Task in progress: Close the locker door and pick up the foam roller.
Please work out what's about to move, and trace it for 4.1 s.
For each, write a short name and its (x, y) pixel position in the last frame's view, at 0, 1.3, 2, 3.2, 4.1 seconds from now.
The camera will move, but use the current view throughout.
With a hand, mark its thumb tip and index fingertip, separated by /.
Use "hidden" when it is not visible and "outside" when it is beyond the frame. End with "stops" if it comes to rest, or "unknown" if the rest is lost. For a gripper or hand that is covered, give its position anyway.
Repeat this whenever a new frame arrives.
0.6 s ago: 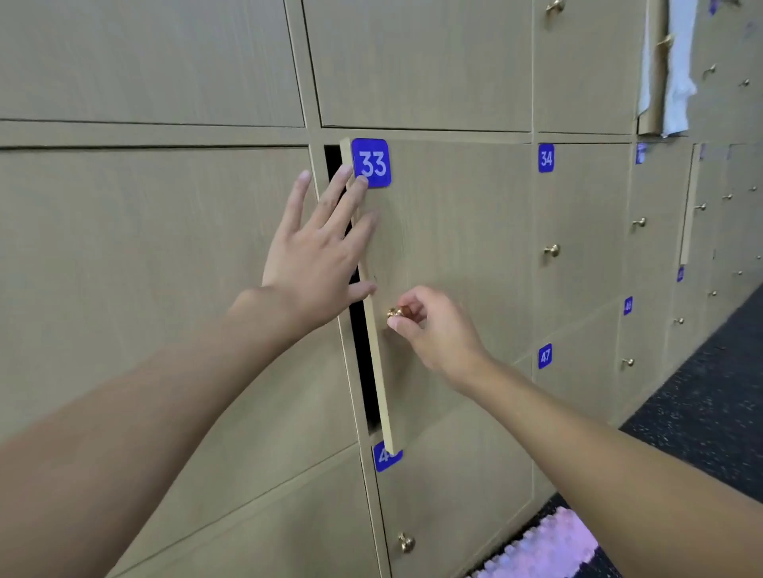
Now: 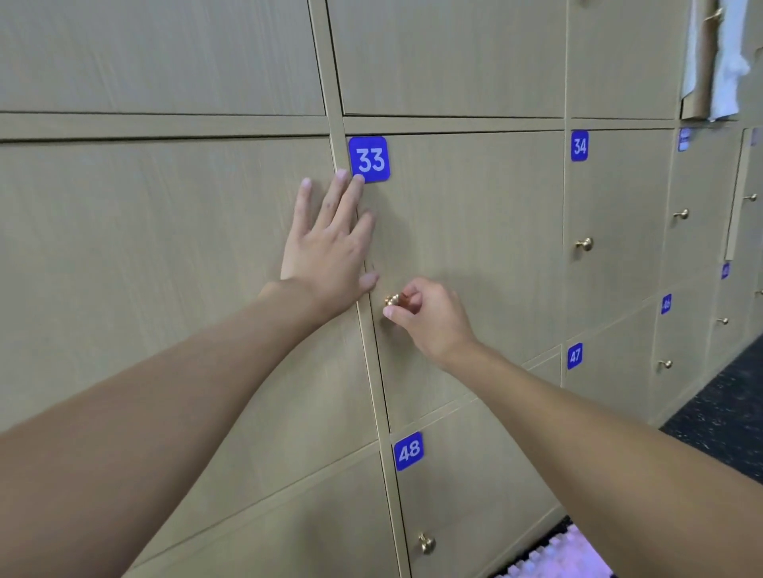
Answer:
wooden locker door number 33: (467, 268) hidden (441, 335) hidden hidden
pink and purple foam roller: (558, 563) outside outside hidden hidden
left hand: (377, 270)/(364, 210) outside/(526, 555) outside/(371, 476) unknown
right hand: (386, 307)/(398, 304) (542, 557)/(584, 568) outside/(440, 519) unknown

